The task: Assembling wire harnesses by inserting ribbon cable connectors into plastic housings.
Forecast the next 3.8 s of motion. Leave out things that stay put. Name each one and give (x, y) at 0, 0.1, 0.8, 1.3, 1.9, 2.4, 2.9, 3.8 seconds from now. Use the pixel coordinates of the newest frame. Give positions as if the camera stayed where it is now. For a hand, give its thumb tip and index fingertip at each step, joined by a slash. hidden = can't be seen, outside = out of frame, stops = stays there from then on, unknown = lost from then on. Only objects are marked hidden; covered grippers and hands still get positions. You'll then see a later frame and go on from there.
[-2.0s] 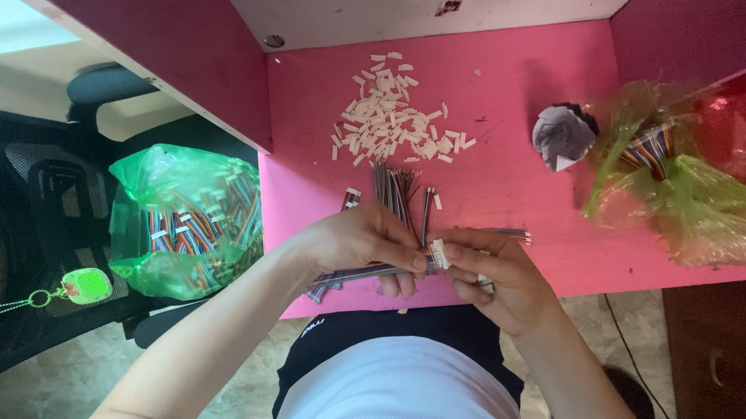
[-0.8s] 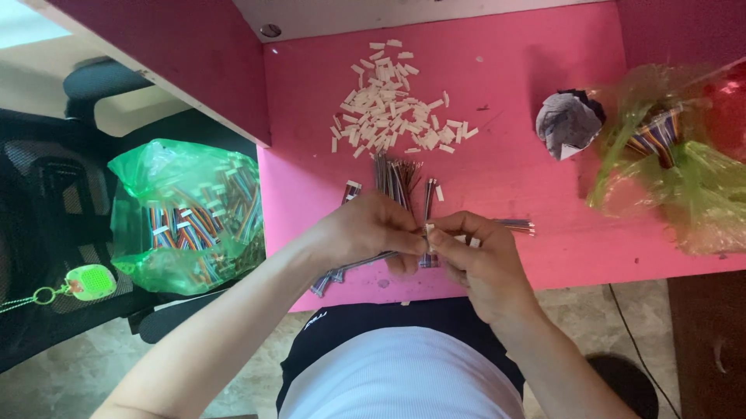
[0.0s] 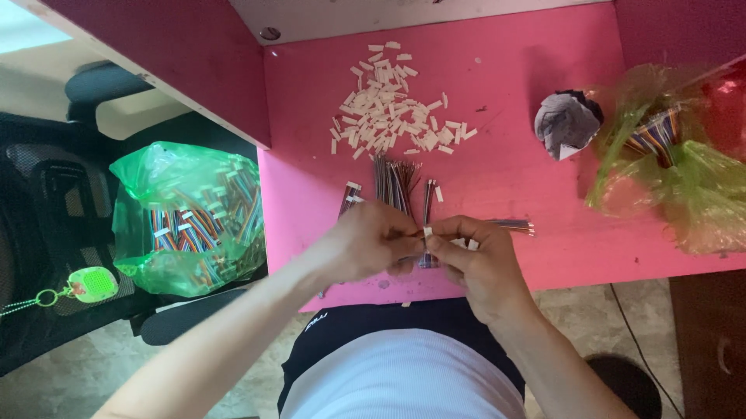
rainbow ribbon cable: (371, 254) (378, 251) (377, 246) (334, 253) (326, 254) stops
rainbow ribbon cable: (427, 216) (427, 216) (427, 216) (427, 216) (440, 229) (419, 199) (424, 202) (405, 226)
white connector housing: (428, 236) (434, 233) (422, 238) (356, 221) stops
left hand: (424, 250)/(415, 262) (425, 247)/(413, 260) (411, 249)/(400, 259) (353, 231)/(343, 219) (441, 248)/(447, 254) (439, 240)/(443, 246) (439, 240)/(442, 246) (391, 159)/(407, 164)
right hand: (433, 245)/(429, 238) (441, 239)/(437, 232) (430, 240)/(426, 234) (429, 262)/(446, 257) (454, 256)/(452, 265) (445, 251)/(436, 262) (440, 257)/(442, 277) (422, 281)/(419, 297)

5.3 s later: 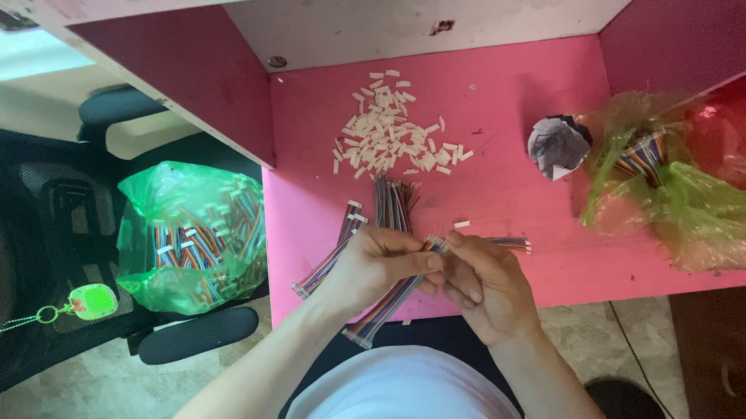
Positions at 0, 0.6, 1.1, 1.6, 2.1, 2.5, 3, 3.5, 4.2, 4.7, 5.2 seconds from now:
rainbow ribbon cable: (394, 296) (388, 296) (379, 290) (382, 309) (370, 305) (369, 297) (372, 290) (371, 292) (374, 292) (373, 290) (371, 275)
white connector housing: hidden hidden hidden (434, 252) (433, 278) (436, 282) (439, 278) (436, 276) (438, 271) (428, 275) (424, 258)
handful of white connector housings: hidden hidden (467, 278) (463, 286) (474, 304) (476, 302) (482, 301) (480, 288) (477, 273) (464, 275) (457, 266)
left hand: (434, 257)/(437, 265) (432, 261)/(436, 270) (416, 257)/(427, 266) (423, 282)/(430, 290) (417, 286)/(421, 294) (421, 289)/(419, 300) (421, 285)/(418, 296) (423, 288)/(421, 297) (418, 281)/(418, 294) (420, 280)/(415, 292) (416, 270)/(408, 287)
right hand: (464, 236)/(466, 272) (452, 243)/(437, 259) (473, 244)/(432, 233) (453, 248)/(436, 249) (448, 277)/(432, 278) (455, 276)/(440, 273) (456, 274)/(441, 269) (450, 275)/(442, 271) (440, 277)/(436, 269) (430, 280)/(426, 269) (434, 262)/(429, 256)

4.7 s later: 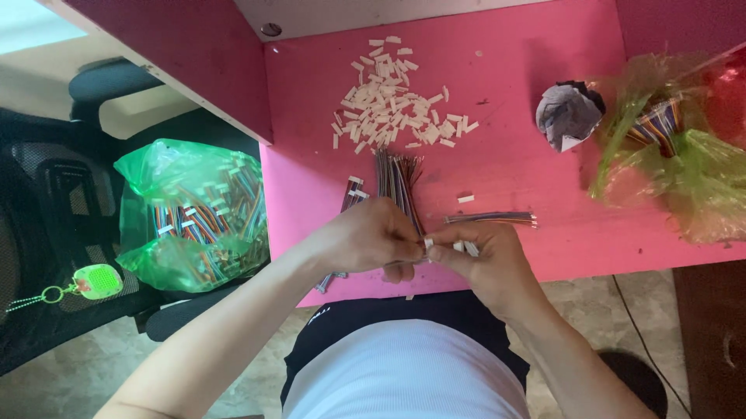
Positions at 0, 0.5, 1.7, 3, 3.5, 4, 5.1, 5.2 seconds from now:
rainbow ribbon cable: (373, 263) (370, 247) (369, 241) (371, 240) (341, 236) (338, 240) hidden hidden
rainbow ribbon cable: hidden hidden hidden hidden hidden (420, 206) (401, 258) (403, 262)
white connector housing: (429, 247) (425, 231) (428, 216) (424, 217) (363, 213) (361, 211) hidden hidden
handful of white connector housings: (466, 248) (459, 239) (461, 247) (457, 253) hidden hidden (485, 213) (484, 218)
left hand: (421, 253)/(416, 265) (417, 243)/(408, 261) (409, 238)/(406, 224) (412, 236)/(412, 219) (348, 222)/(342, 216) (418, 213)/(435, 215) (437, 224)/(441, 232) (437, 224)/(441, 234)
right hand: (432, 254)/(427, 242) (436, 236)/(430, 229) (438, 212)/(440, 235) (433, 215)/(435, 235) (415, 242)/(431, 223) (443, 232)/(438, 250) (456, 197)/(454, 223) (458, 198)/(466, 233)

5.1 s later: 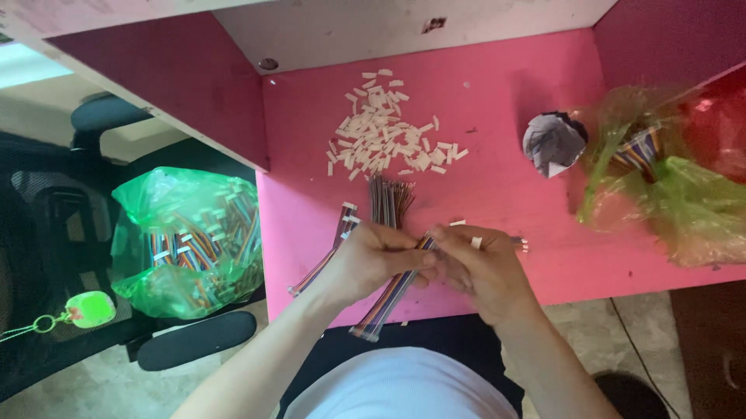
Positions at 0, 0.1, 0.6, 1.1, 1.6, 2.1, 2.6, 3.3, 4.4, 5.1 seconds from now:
rainbow ribbon cable: (394, 289) (395, 293) (379, 288) (380, 297) (373, 297) (357, 295) (356, 292) (352, 293) (365, 287) (365, 297)
white connector housing: hidden hidden hidden (432, 253) (433, 265) (427, 274) (429, 273) (423, 275) (430, 262) (431, 270)
handful of white connector housings: (476, 243) (474, 248) (469, 270) (464, 290) (466, 292) (474, 294) (473, 296) (463, 268) stops
left hand: (428, 255)/(433, 263) (429, 255)/(432, 265) (412, 248)/(420, 256) (420, 273)/(428, 281) (414, 278)/(419, 286) (405, 284)/(409, 292) (408, 283)/(410, 290) (410, 286)/(404, 293) (407, 260)/(411, 277) (405, 264)/(408, 279)
right hand: (447, 228)/(445, 253) (448, 229)/(457, 264) (451, 221)/(430, 239) (439, 254)/(424, 250) (434, 275)/(417, 254) (444, 270)/(431, 265) (446, 270)/(435, 266) (431, 274)/(427, 271) (433, 262)/(428, 258) (438, 268)/(429, 262)

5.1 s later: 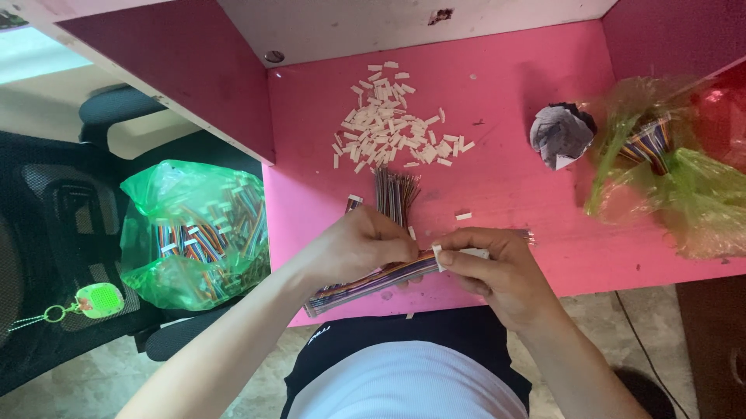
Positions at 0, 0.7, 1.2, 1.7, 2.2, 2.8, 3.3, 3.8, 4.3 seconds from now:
rainbow ribbon cable: (373, 283) (373, 264) (370, 268) (346, 260) (335, 257) (335, 257) hidden hidden hidden
rainbow ribbon cable: hidden hidden hidden hidden (422, 234) (419, 206) (397, 276) (396, 286) (394, 289)
white connector housing: (438, 257) (430, 247) (427, 250) (361, 215) stops
handful of white connector housings: (473, 254) (463, 251) (461, 248) (445, 252) (447, 258) hidden hidden hidden hidden
left hand: (412, 252)/(415, 267) (421, 254)/(409, 270) (411, 252)/(403, 264) (362, 223)/(364, 217) (389, 242)/(390, 237) (428, 252)/(436, 261) (424, 238)/(430, 240) (433, 246)/(440, 254) (433, 252)/(439, 258)
right hand: (445, 257)/(436, 251) (433, 251)/(429, 246) (437, 250)/(430, 249) (420, 244)/(423, 243) (423, 260)/(422, 265) (425, 263)/(421, 275) (458, 229)/(466, 260) (457, 222)/(442, 244) (452, 229)/(444, 247)

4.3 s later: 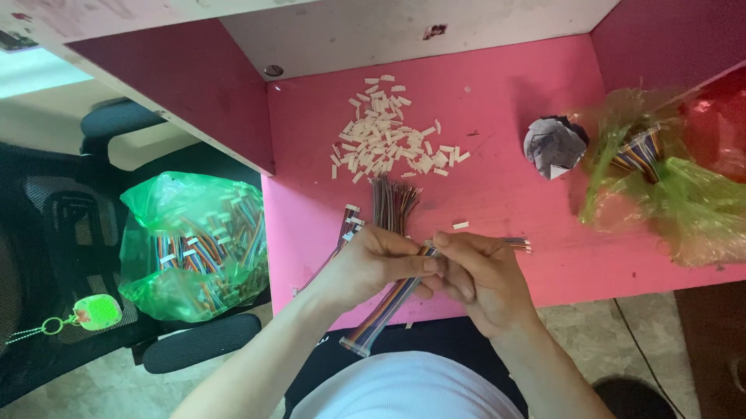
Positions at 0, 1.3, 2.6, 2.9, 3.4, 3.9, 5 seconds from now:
rainbow ribbon cable: (392, 299) (375, 308) (367, 297) (368, 293) (365, 293) (363, 297) (358, 276)
white connector housing: hidden (436, 259) (435, 279) (433, 277) (429, 278) (430, 267) (400, 251)
handful of white connector housings: hidden (476, 296) (484, 299) (480, 298) (470, 273) (470, 267) (445, 262)
left hand: (430, 261)/(435, 268) (421, 278)/(429, 284) (413, 289)/(413, 299) (416, 286)/(415, 294) (415, 289)/(412, 298) (416, 280)/(416, 292) (400, 272)/(398, 281)
right hand: (448, 239)/(440, 257) (447, 258)/(430, 250) (449, 281)/(435, 270) (446, 278)/(433, 271) (439, 279)/(430, 272) (433, 275)/(429, 265) (420, 259)/(417, 261)

